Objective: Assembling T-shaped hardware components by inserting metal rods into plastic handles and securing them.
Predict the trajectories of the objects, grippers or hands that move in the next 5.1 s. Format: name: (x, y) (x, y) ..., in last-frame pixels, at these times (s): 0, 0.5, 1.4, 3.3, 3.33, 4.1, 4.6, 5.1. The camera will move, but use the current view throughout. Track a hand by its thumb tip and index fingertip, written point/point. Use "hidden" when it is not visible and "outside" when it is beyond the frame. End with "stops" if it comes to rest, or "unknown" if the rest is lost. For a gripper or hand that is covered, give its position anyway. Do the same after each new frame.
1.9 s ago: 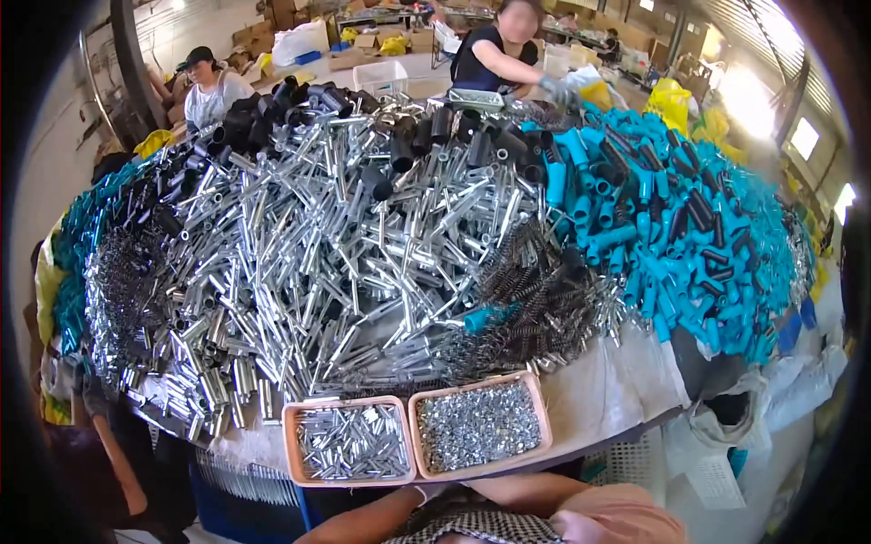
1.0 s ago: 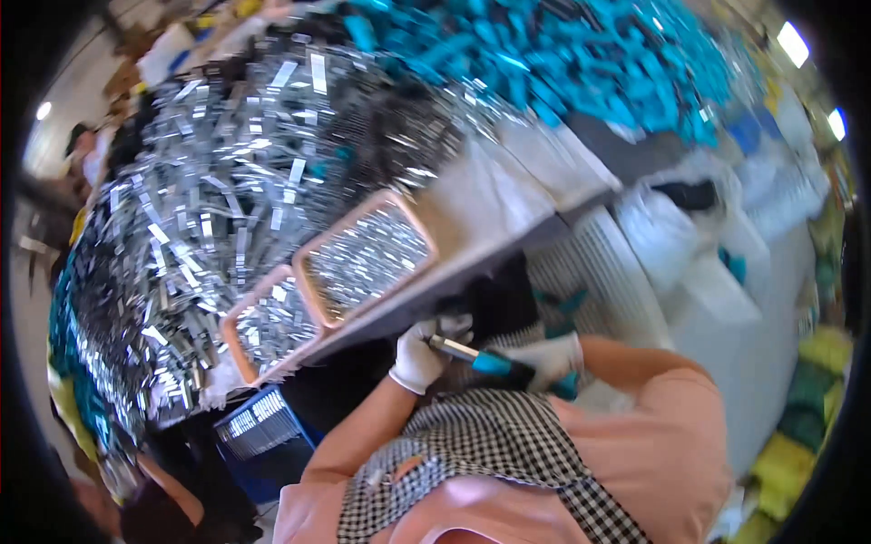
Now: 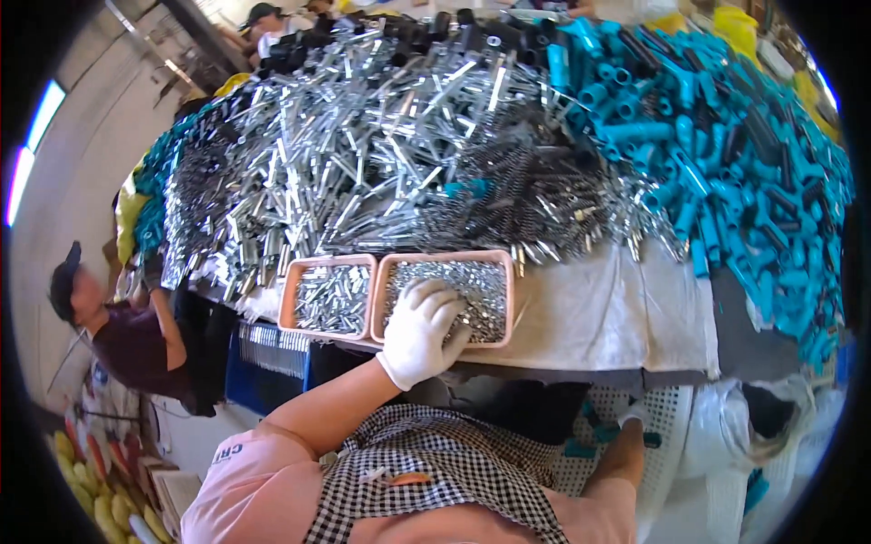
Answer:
steel barrel tube: hidden hidden hidden (418, 352) (425, 352) (425, 345) (392, 394) (393, 396)
left hand: (462, 327)/(464, 305) (469, 327)/(463, 302) (362, 216)/(364, 215) (407, 330)/(402, 340) (413, 322)/(406, 332) (373, 341)/(382, 304) (385, 415)/(383, 389) (392, 421)/(382, 398)
right hand: (626, 416)/(638, 405) (602, 409)/(606, 404) (355, 261)/(355, 256) (413, 382)/(426, 334) (421, 379)/(432, 332) (439, 370)/(444, 347) (400, 403)/(373, 374) (370, 416)/(372, 372)

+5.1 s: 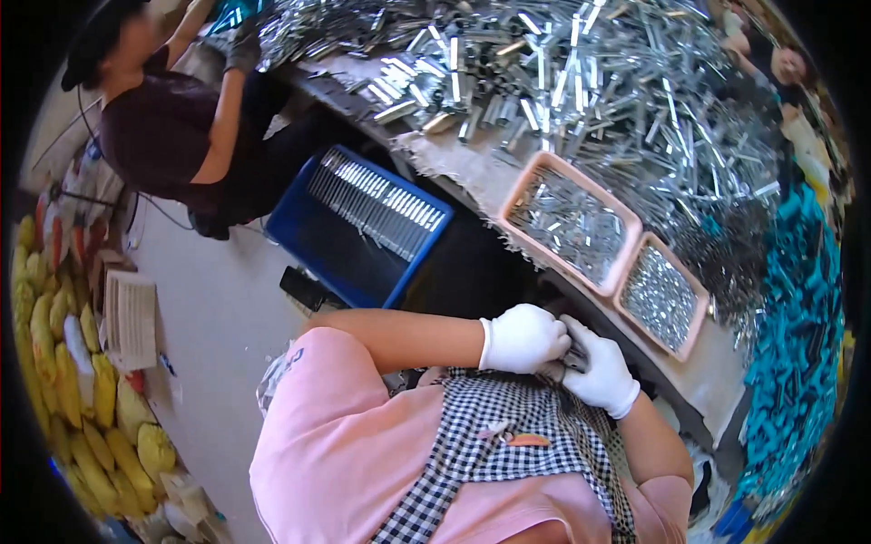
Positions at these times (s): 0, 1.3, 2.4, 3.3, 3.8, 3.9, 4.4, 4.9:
steel barrel tube: (573, 356) (575, 340) (633, 375) (676, 384) (693, 392) (695, 390) (714, 357) (710, 349)
left hand: (548, 377)/(545, 348) (405, 197)/(405, 199) (627, 337)/(624, 344) (697, 359)/(674, 353) (708, 379)/(692, 362) (710, 377)/(700, 359) (772, 341)/(784, 305) (774, 264)/(782, 258)
right hand: (543, 370)/(557, 321) (570, 364)/(588, 342) (622, 394)/(648, 388) (668, 402)/(670, 389) (676, 403)/(696, 391) (679, 400)/(691, 390) (704, 370)/(712, 360) (700, 364)/(705, 354)

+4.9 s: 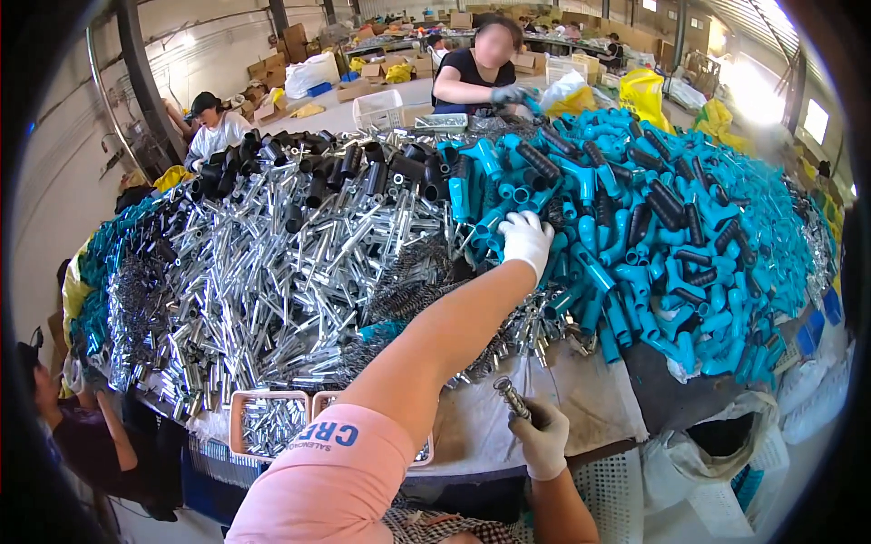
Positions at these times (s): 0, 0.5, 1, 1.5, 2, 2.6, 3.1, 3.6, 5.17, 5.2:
steel barrel tube: (513, 398) (514, 396) (517, 393) (520, 390) (528, 393) (444, 440) (394, 470) (389, 479) hidden hidden
teal plastic sleeve: hidden hidden hidden hidden (399, 246) (314, 359) (328, 358) (283, 377) (321, 513) (318, 511)
pair of teal plastic sleeves: hidden hidden hidden hidden (401, 293) (292, 335) (301, 334) (296, 345) stops
left hand: (533, 241)/(538, 224) (518, 267)/(538, 236) (517, 247)/(524, 236) (512, 238)/(507, 224) (369, 291)/(374, 278) (296, 382)/(286, 360) (325, 379)/(306, 352) (276, 360)/(290, 359) (300, 492)/(312, 499) (302, 493)/(312, 499)
right hand: (510, 422)/(514, 406) (513, 420)/(517, 404) (516, 415)/(518, 399) (516, 413)/(519, 397) (518, 405)/(520, 389) (436, 452)/(440, 438) (390, 482)/(391, 465) (388, 498)/(391, 473) (319, 529)/(318, 501) (315, 528)/(314, 500)

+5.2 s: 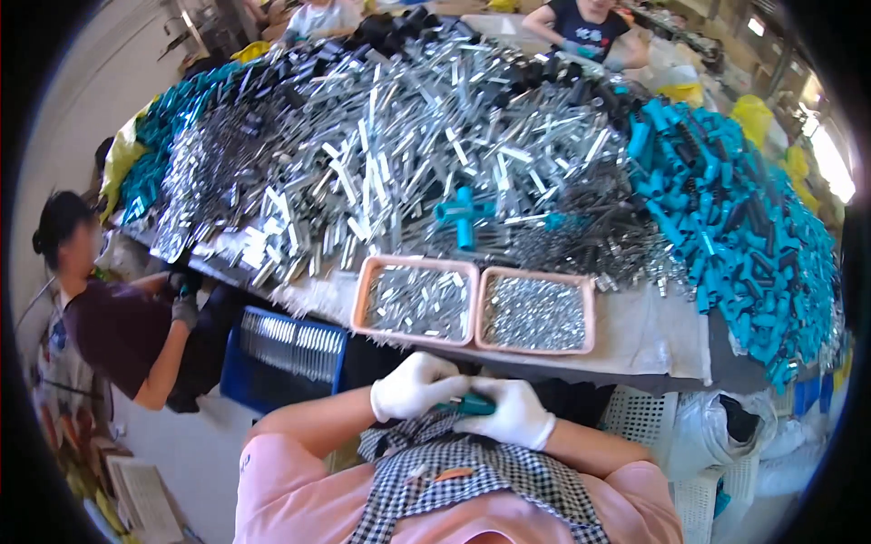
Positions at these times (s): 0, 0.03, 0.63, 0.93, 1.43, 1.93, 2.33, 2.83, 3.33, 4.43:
teal plastic sleeve: (470, 404) (466, 401) (482, 370) (495, 374) (514, 389) (500, 413) (542, 393) (561, 371) (558, 383) (564, 387)
left hand: (458, 377)/(457, 388) (461, 378)/(458, 387) (399, 294)/(401, 293) (407, 271)/(412, 266) (490, 384)/(495, 381) (492, 431)/(486, 398) (529, 410)/(542, 371) (514, 325)/(505, 322) (559, 377)/(552, 359) (538, 372)/(545, 353)
right hand: (461, 424)/(463, 389) (455, 422)/(457, 389) (483, 393)/(488, 363) (496, 401)/(509, 385) (499, 407)/(515, 390) (493, 432)/(509, 411) (546, 419)/(544, 378) (569, 409)/(577, 376) (550, 402)/(559, 372) (564, 411)/(573, 359)

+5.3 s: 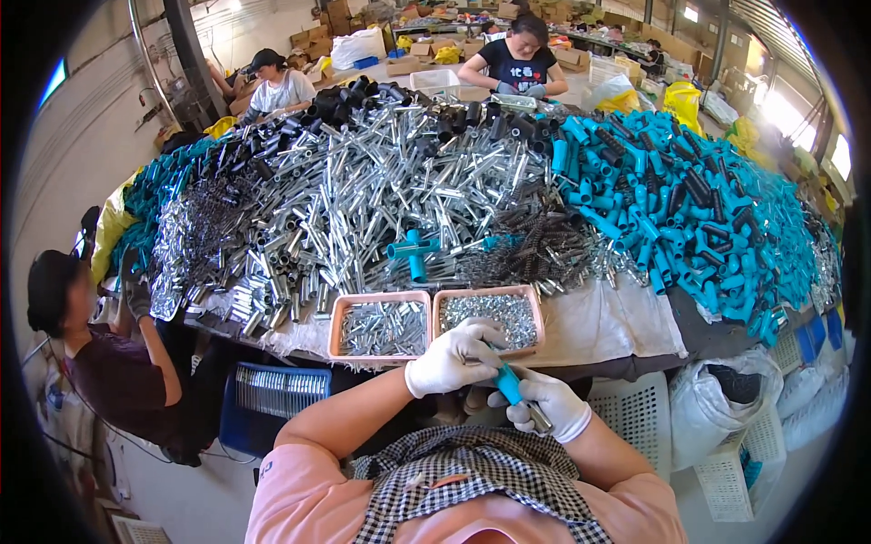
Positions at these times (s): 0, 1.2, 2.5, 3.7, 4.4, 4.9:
steel barrel tube: (539, 418) (547, 369) (452, 447) hidden hidden hidden
teal plastic sleeve: (508, 384) (528, 318) (452, 416) (451, 361) (466, 345) (476, 334)
black grip sleeve: hidden (428, 148) (457, 382) (441, 374) (487, 367) (467, 343)
left hand: (491, 372)/(494, 364) (463, 214)/(445, 173) (467, 345)/(474, 361) (460, 392)/(453, 386) (493, 383)/(482, 364) (487, 361)/(471, 356)
right hand: (520, 383)/(495, 372) (535, 342)/(523, 324) (457, 426)/(445, 416) (590, 282)/(593, 272) (531, 368)/(521, 310) (690, 227)/(698, 240)

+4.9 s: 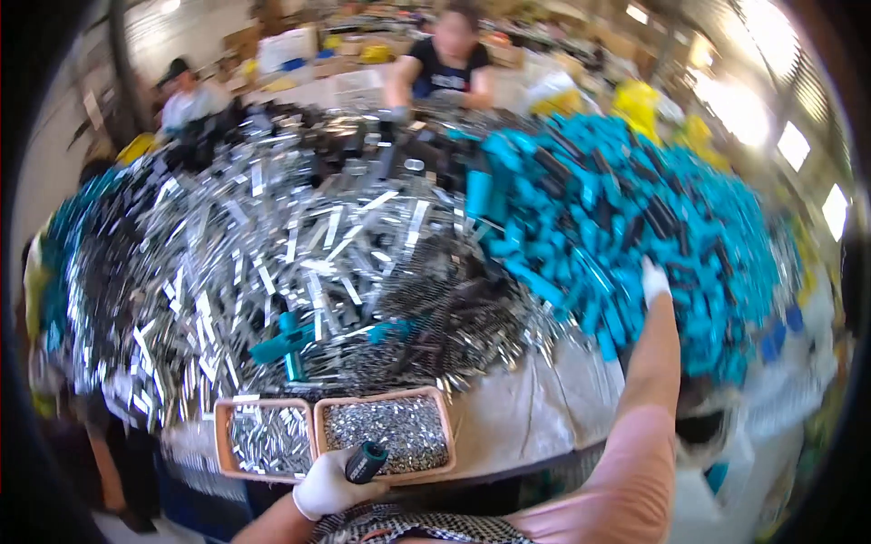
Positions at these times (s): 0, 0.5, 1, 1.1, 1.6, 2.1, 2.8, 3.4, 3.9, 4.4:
steel barrel tube: hidden hidden (269, 503) (272, 512) (250, 496) (229, 478) hidden hidden hidden (265, 412)
teal plastic sleeve: (373, 452) (392, 464) hidden hidden hidden hidden hidden hidden hidden (292, 450)
black grip sleeve: (363, 464) (377, 475) (361, 502) (366, 510) (373, 542) (318, 479) (354, 521) (376, 541) outside (323, 493)
teal pistol-grip handle: hidden (637, 280) (433, 507) (416, 522) outside (387, 502) (387, 537) (427, 525) outside (363, 543)
left hand: (388, 488)/(372, 474) (397, 496)/(387, 474) (344, 512)/(332, 495) (348, 524)/(335, 508) outside/(352, 543) (302, 486)/(296, 476) (347, 534)/(339, 520) (359, 540)/(353, 522) outside (278, 443)/(276, 417)
right hand: (644, 258)/(652, 268) (643, 301)/(635, 297) (432, 527)/(410, 496) (418, 538)/(391, 513) outside (402, 532)/(392, 485) outside/(382, 515) (404, 533)/(366, 514) outside/(378, 538) outside/(351, 511)

